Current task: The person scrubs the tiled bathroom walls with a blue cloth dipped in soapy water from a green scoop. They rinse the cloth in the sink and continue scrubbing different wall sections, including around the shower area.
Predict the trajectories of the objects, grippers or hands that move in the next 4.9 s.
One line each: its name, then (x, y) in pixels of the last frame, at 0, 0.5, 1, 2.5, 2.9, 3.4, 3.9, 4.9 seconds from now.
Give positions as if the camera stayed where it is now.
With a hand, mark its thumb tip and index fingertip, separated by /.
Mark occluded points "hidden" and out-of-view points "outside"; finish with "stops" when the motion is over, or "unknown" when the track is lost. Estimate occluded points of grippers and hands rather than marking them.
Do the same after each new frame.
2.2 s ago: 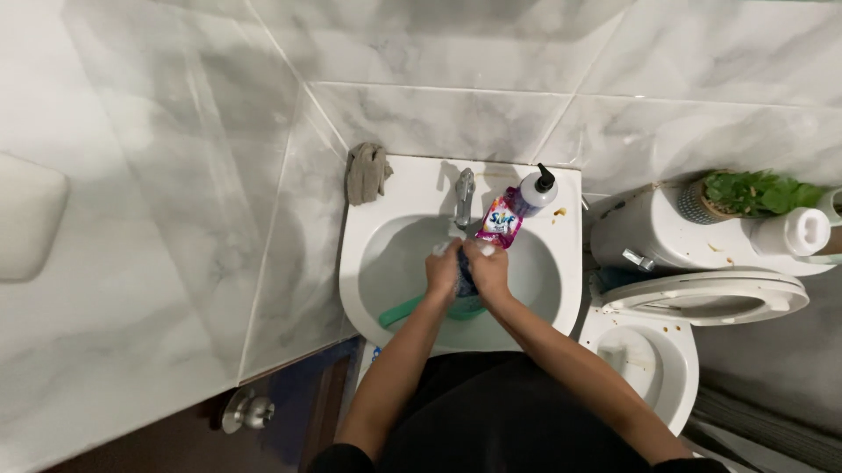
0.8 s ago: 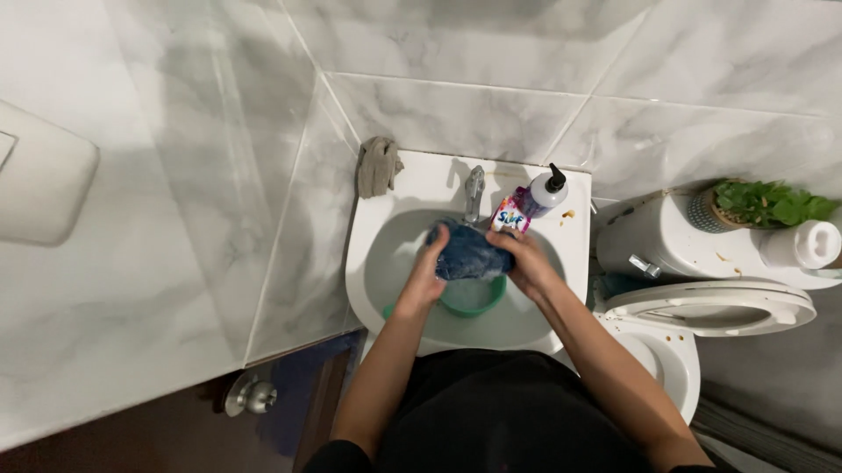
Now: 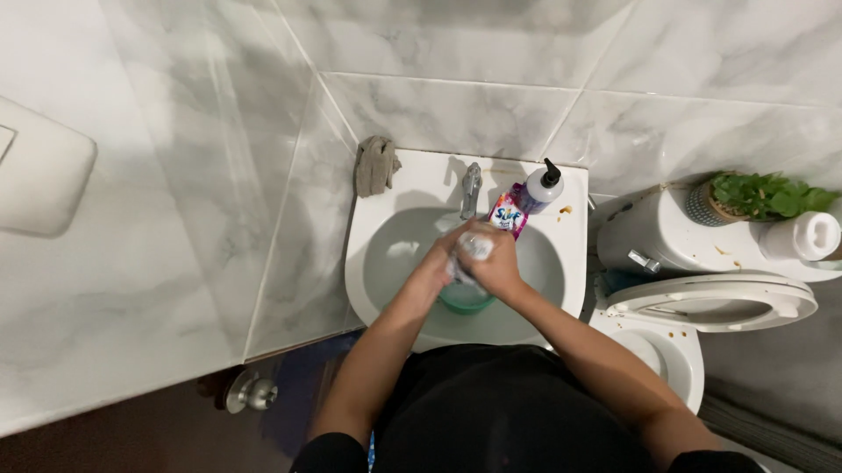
blue cloth: (464, 260) (466, 268) (467, 275) (458, 283) (468, 273) (469, 273) (462, 270) (459, 268)
left hand: (472, 221)/(476, 221) (473, 244)/(460, 245) (450, 272)/(462, 265) (453, 278)/(456, 270) (454, 292)/(458, 283) (452, 299)/(462, 283) (440, 292)/(451, 274) (441, 293)/(448, 277)
right hand: (450, 254)/(458, 250) (470, 259)/(484, 256) (469, 296)/(476, 293) (465, 280)/(457, 274) (461, 291)/(456, 283) (457, 296)/(450, 294) (451, 296)/(442, 293) (447, 298)/(440, 296)

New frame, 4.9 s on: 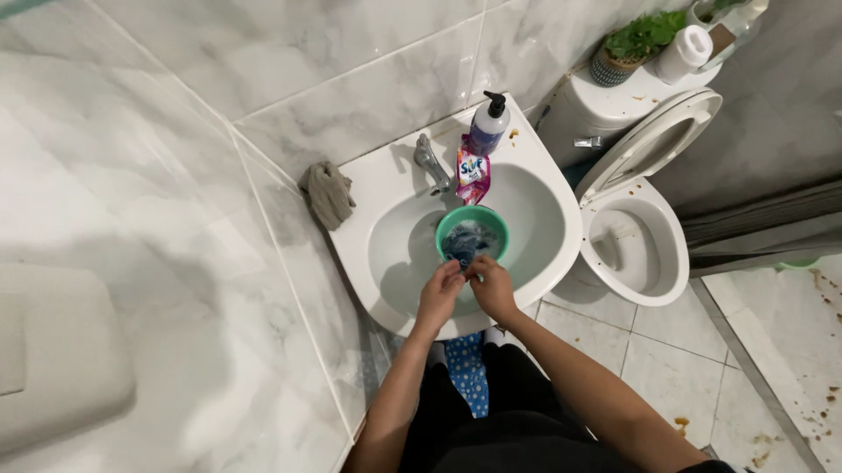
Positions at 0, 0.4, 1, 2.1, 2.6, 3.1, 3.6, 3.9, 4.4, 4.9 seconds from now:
blue cloth: (464, 247) (466, 244) (470, 240) (466, 249) (467, 255) (476, 214) (488, 239) (490, 229) (493, 204) (487, 227)
left hand: (463, 280)/(458, 263) (461, 265)/(456, 254) (470, 265)/(478, 239) (461, 263)/(450, 237) (463, 265)/(450, 242) (490, 222)/(451, 219) (456, 206)/(467, 222) (480, 191)/(483, 205) (486, 219)/(476, 219) (467, 192)/(469, 219)
right hand: (473, 279)/(465, 282) (475, 278)/(468, 282) (488, 266)/(478, 264) (482, 249)/(472, 250) (478, 258)/(468, 252) (504, 189)/(481, 185) (460, 205)/(472, 218) (475, 196)/(459, 185) (493, 145)/(495, 149) (478, 192)/(486, 200)

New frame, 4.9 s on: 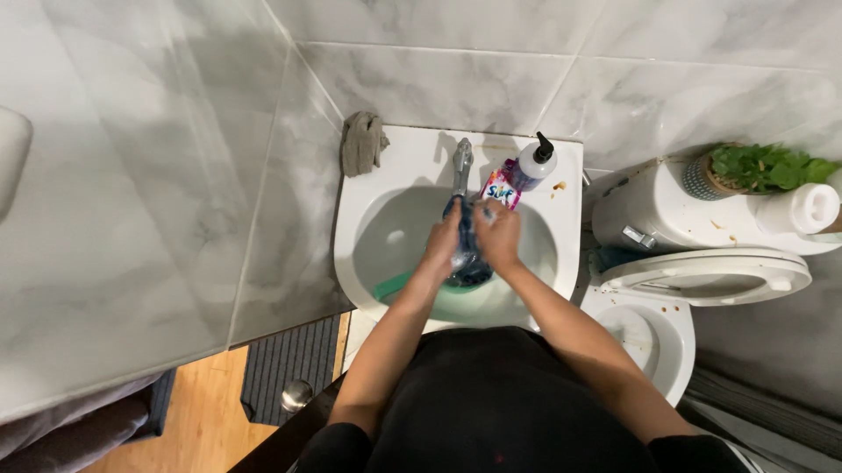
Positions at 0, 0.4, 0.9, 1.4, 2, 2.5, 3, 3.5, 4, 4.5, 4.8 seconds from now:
blue cloth: (466, 240) (479, 235) (475, 235) (462, 235) (469, 242) (461, 252) (468, 237) (478, 242) (478, 226) (495, 228) (501, 223)
left hand: (464, 200)/(463, 225) (480, 262)/(471, 241) (486, 266)/(476, 248) (460, 206)/(447, 201) (470, 210)/(458, 220) (467, 227)/(463, 225) (483, 257)/(481, 244) (486, 253)/(467, 251) (465, 206)/(476, 197) (438, 229)/(429, 214) (431, 215)/(422, 185)
right hand: (473, 205)/(476, 216) (500, 178)/(493, 191) (477, 204)/(465, 221) (486, 207)/(467, 222) (464, 226)/(470, 226) (449, 250)/(457, 245) (488, 253)/(477, 229) (504, 227)/(515, 213) (522, 204)/(499, 227) (562, 209)/(579, 191) (579, 217)/(587, 189)

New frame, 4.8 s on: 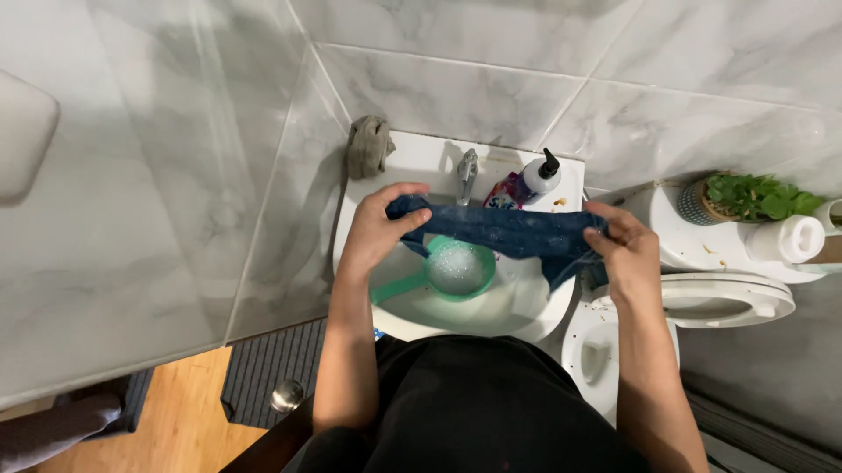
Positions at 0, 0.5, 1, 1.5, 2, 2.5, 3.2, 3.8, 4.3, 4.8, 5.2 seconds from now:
blue cloth: (504, 233) (505, 230) (493, 225) (509, 222) (481, 204) (485, 260) (545, 257) (575, 291) outside outside outside
green plastic scoop: (458, 268) (458, 268) (458, 268) (458, 268) (458, 268) (458, 268) (468, 266) (545, 279) (796, 442) outside outside
left hand: (436, 220)/(429, 190) (422, 204)/(418, 175) (407, 197)/(399, 174) (428, 191)/(421, 202) (488, 215)/(462, 208) (473, 224)/(477, 208) (447, 284)/(420, 275) (485, 316)/(469, 307) (607, 388)/(592, 370) outside outside
right hand: (580, 231)/(589, 205) (619, 219)/(610, 196) (574, 252)/(592, 232) (598, 209)/(598, 221) (490, 254)/(465, 238) (495, 254)/(511, 254) (557, 238)/(556, 241) (583, 288)/(588, 280) outside outside outside

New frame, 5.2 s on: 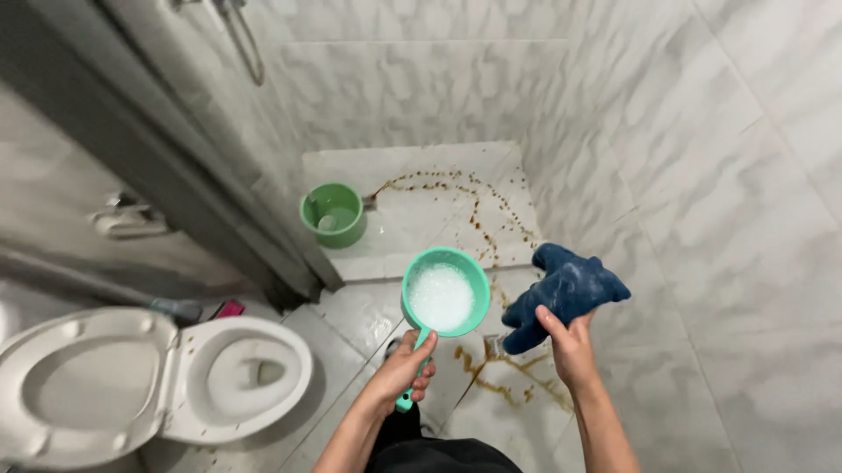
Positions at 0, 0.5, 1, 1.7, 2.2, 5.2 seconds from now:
blue cloth: (563, 292) (611, 154) (669, 73) outside outside (445, 30)
green plastic scoop: (445, 292) (522, 98) (573, 23) outside outside (417, 14)
left hand: (434, 333)/(431, 336) (502, 178)/(493, 193) (548, 110)/(526, 132) (535, 23)/(533, 34) outside (445, 75)/(445, 81)
right hand: (543, 315)/(569, 277) (582, 192)/(605, 161) (636, 107)/(647, 85) outside outside (451, 34)/(442, 33)

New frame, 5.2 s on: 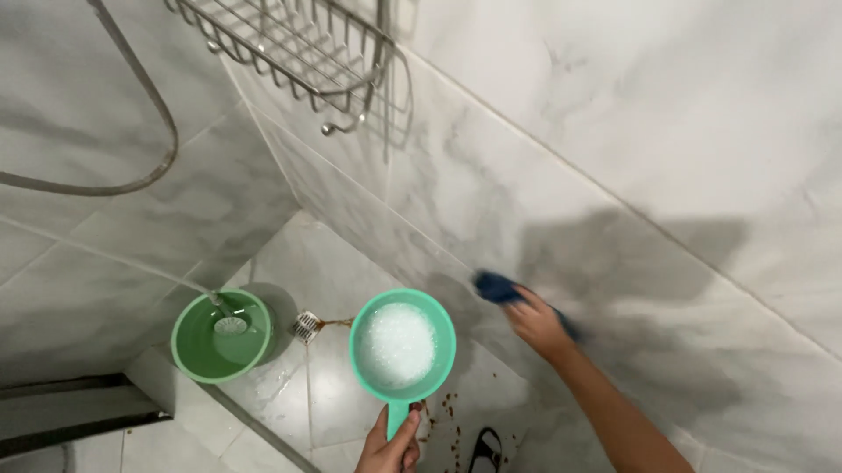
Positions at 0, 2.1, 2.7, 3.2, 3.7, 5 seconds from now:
blue cloth: (513, 296) (612, 362) (638, 377) (519, 321) (476, 260) (402, 203)
green plastic scoop: (401, 346) hidden hidden (455, 327) (425, 325) (417, 325)
right hand: (519, 308)/(506, 297) (599, 368)/(621, 369) (629, 374)/(652, 383) (527, 317)/(524, 316) (476, 275)/(471, 268) (408, 207)/(399, 206)

